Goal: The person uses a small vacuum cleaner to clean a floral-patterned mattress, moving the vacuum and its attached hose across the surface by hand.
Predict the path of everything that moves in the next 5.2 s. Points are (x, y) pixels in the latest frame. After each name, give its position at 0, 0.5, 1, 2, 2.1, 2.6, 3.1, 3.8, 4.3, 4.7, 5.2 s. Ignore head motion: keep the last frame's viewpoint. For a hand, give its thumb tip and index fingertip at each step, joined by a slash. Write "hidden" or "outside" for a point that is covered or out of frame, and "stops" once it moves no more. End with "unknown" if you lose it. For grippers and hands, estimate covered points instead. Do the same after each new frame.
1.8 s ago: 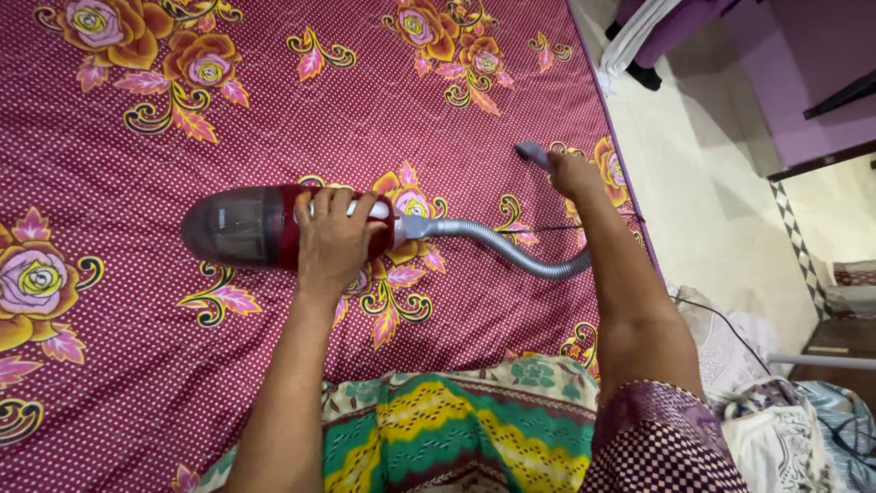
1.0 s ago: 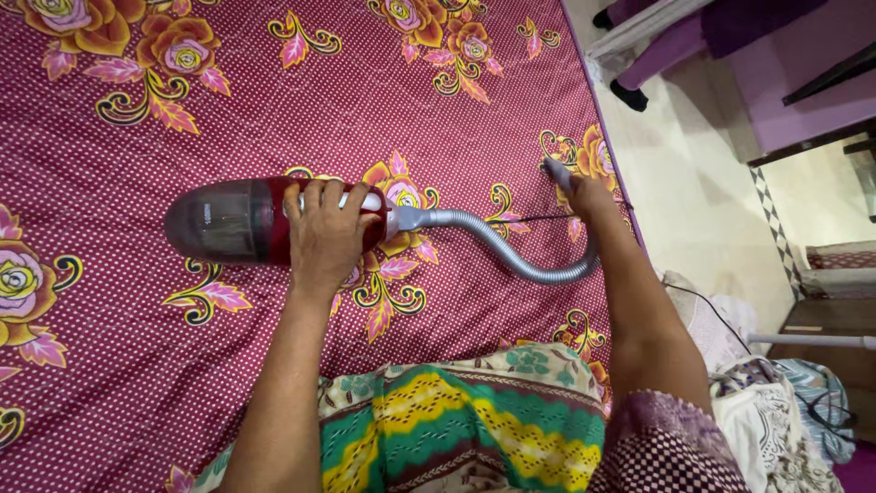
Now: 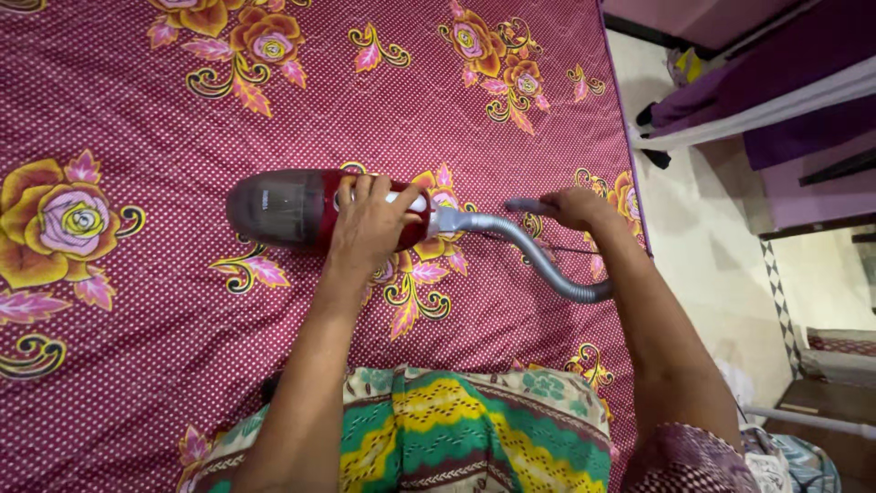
red handheld vacuum cleaner: (323, 210) (275, 225) (269, 224) (265, 229) (261, 226) (261, 228) (255, 226) (205, 226) (166, 254) (163, 248) (165, 242)
gray vacuum hose with nozzle: (575, 292) (540, 267) (547, 275) (521, 256) (525, 262) (541, 273) (518, 282) (467, 241) (463, 240) (436, 248) (414, 231)
left hand: (415, 213)/(419, 184) (378, 207)/(368, 182) (371, 218)/(348, 186) (369, 218)/(347, 190) (368, 218)/(346, 190) (363, 223)/(345, 190) (360, 219)/(344, 183) (313, 220)/(309, 194) (277, 241)/(278, 218) (276, 225)/(269, 204) (273, 224)/(271, 208)
right hand: (539, 208)/(539, 200) (505, 164)/(504, 154) (501, 168)/(500, 158) (445, 140)/(447, 126) (442, 159)/(442, 144) (472, 154)/(470, 142) (421, 206)/(413, 182) (378, 179)/(372, 149) (357, 116)/(355, 97) (332, 201)/(319, 175) (277, 105)/(274, 82)

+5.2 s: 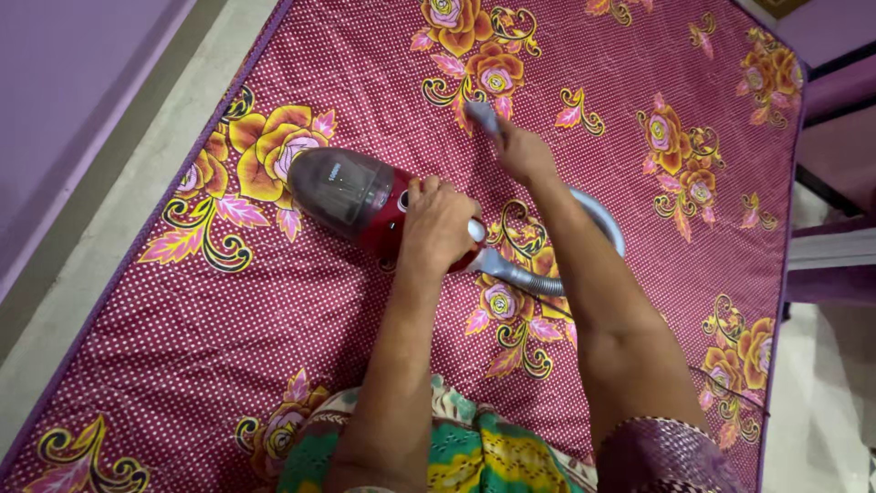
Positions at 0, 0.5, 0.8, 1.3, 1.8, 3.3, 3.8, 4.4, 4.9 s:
red handheld vacuum cleaner: (383, 210) (391, 208) (401, 207) (418, 219) (429, 225) (466, 318) (486, 345) (502, 367) (531, 388)
gray vacuum hose with nozzle: (556, 286) (602, 334) (596, 337) (599, 413) (583, 444) outside outside outside outside
left hand: (471, 232)/(474, 218) (472, 250)/(466, 229) (476, 253)/(470, 237) (478, 265)/(475, 254) (474, 290)/(482, 254) (546, 369)/(551, 335) (567, 390)/(567, 352) (580, 404)/(579, 367) (603, 446)/(597, 410)
right hand: (495, 134)/(499, 115) (528, 209)/(524, 191) (546, 189)/(549, 173) (564, 264)/(564, 251) (570, 327)/(574, 302) (643, 411)/(640, 385) (671, 411)/(680, 382) (714, 406)/(721, 383) (708, 465)/(700, 457)

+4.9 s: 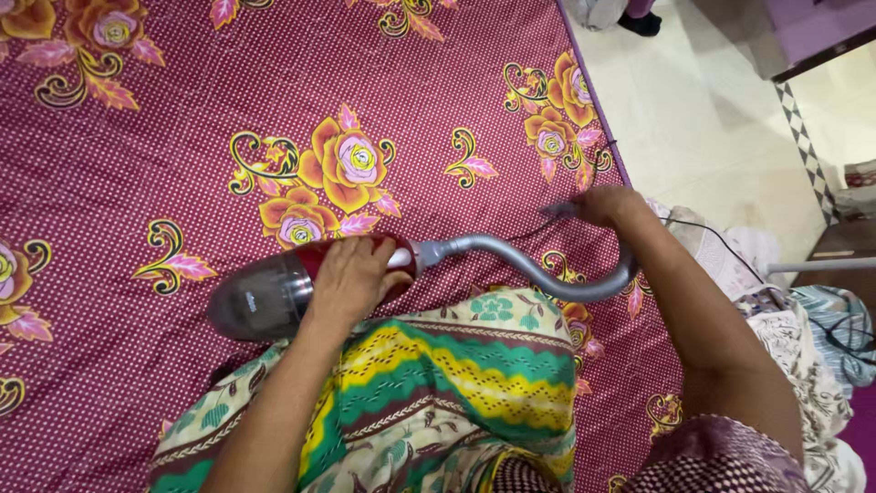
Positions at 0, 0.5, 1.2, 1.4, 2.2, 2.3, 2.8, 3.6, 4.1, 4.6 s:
red handheld vacuum cleaner: (305, 285) (331, 281) (357, 286) (356, 283) (257, 271) (251, 275) (177, 264) (104, 264) (111, 263) (66, 280)
gray vacuum hose with nozzle: (572, 292) (585, 271) (594, 265) (604, 283) (560, 290) (561, 293) (510, 269) (477, 307) (467, 285) (465, 294)
left hand: (407, 279)/(387, 253) (430, 275)/(411, 243) (447, 289)/(433, 251) (450, 290)/(439, 251) (356, 272)/(358, 237) (341, 270)/(350, 233) (268, 256)/(272, 222) (180, 251)/(196, 226) (192, 251)/(193, 238) (152, 260)/(161, 246)
right hand: (569, 203)/(568, 199) (599, 186)/(592, 166) (611, 156)/(609, 139) (626, 185)/(624, 174) (565, 209)/(558, 194) (550, 214)/(556, 205) (508, 182)/(499, 160) (455, 211)/(462, 199) (407, 157)/(413, 135) (388, 177)/(382, 154)

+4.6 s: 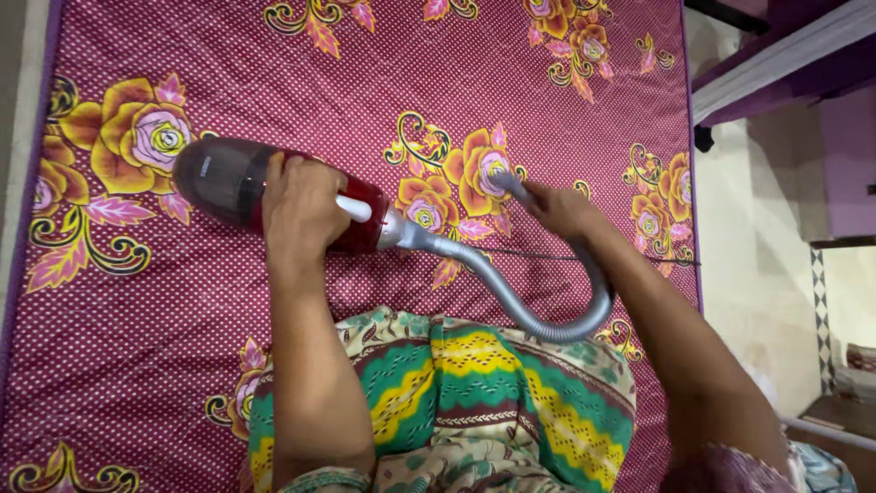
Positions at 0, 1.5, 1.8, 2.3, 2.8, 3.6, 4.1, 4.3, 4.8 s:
red handheld vacuum cleaner: (267, 193) (332, 195) (420, 223) (488, 255) (555, 258) (560, 260) (498, 233) (399, 200) (323, 197)
gray vacuum hose with nozzle: (556, 333) (586, 333) (609, 369) (637, 402) (666, 400) (667, 418) (648, 357) (589, 318) (559, 302)
left hand: (336, 203)/(347, 194) (393, 204)/(396, 194) (474, 249)/(474, 232) (536, 269)/(535, 254) (598, 308)/(591, 276) (607, 309)/(597, 277) (548, 257)/(535, 228) (456, 228)/(436, 197) (405, 210)/(386, 191)
right hand: (526, 206)/(523, 183) (599, 229)/(596, 204) (649, 280)/(646, 262) (683, 339)/(677, 324) (704, 318)/(700, 299) (711, 330)/(706, 314) (718, 265)/(715, 255) (649, 221)/(643, 217) (613, 203)/(592, 196)

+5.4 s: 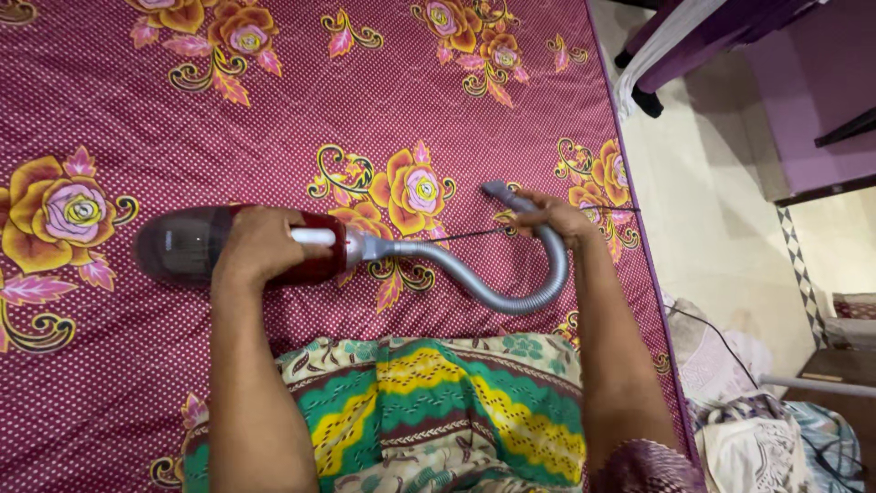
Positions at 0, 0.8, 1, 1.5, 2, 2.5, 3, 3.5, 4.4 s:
red handheld vacuum cleaner: (237, 246) (232, 227) (225, 225) (199, 239) (205, 236) (197, 239) (195, 237) (215, 237) (224, 217)
gray vacuum hose with nozzle: (517, 305) (515, 221) (532, 238) (474, 200) (493, 214) (491, 213) (463, 201) (512, 217) (521, 181)
left hand: (325, 254)/(313, 231) (327, 218)/(314, 189) (324, 221)/(315, 204) (298, 229)/(281, 219) (300, 227)/(284, 214) (289, 216)/(277, 215) (285, 232)/(275, 223) (307, 218)/(292, 211) (317, 197)/(302, 177)
right hand: (522, 215)/(516, 193) (481, 122)/(481, 114) (502, 153)/(502, 145) (380, 103)/(370, 86) (418, 118)/(402, 100) (434, 141)/(416, 129) (357, 152)/(335, 138) (448, 127)/(437, 111) (471, 69)/(466, 59)

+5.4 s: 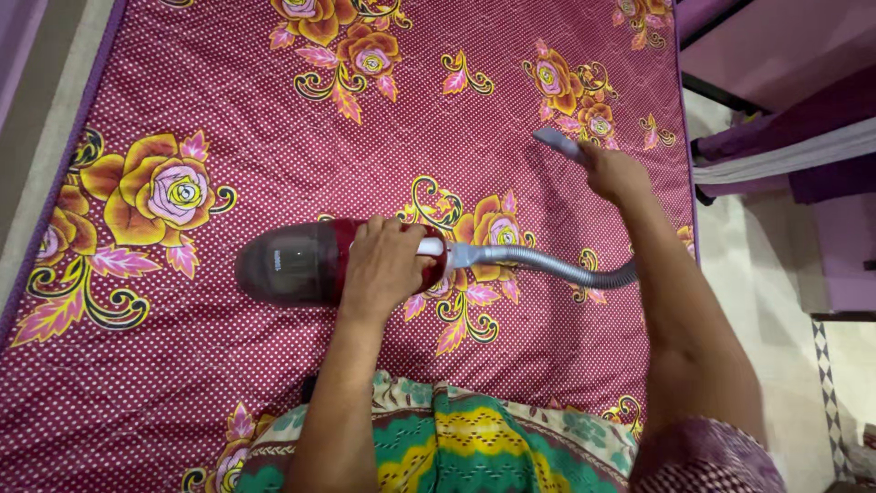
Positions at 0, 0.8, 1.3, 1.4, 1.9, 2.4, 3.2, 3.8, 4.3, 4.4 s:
red handheld vacuum cleaner: (337, 263) (318, 249) (287, 228) (289, 232) (309, 254) (309, 255) (326, 243) (329, 246) (370, 256) (372, 254)
gray vacuum hose with nozzle: (605, 279) (598, 260) (562, 241) (568, 257) (567, 232) (585, 271) (597, 337) (589, 363) (612, 332) (611, 333)
left hand: (432, 263)/(421, 237) (421, 243)/(411, 215) (389, 217)/(371, 201) (394, 226)/(378, 208) (408, 251)/(393, 232) (403, 252)/(401, 235) (430, 275)/(422, 242) (424, 281)/(423, 270) (463, 288)/(461, 266) (465, 294)/(459, 267)
right hand: (589, 164)/(581, 146) (568, 147)/(557, 129) (541, 130)/(538, 123) (549, 153)/(551, 154) (513, 102)/(503, 79) (526, 178)/(509, 159) (578, 244)/(566, 225) (543, 262)/(529, 238) (582, 211)/(570, 191) (574, 218)/(563, 196)

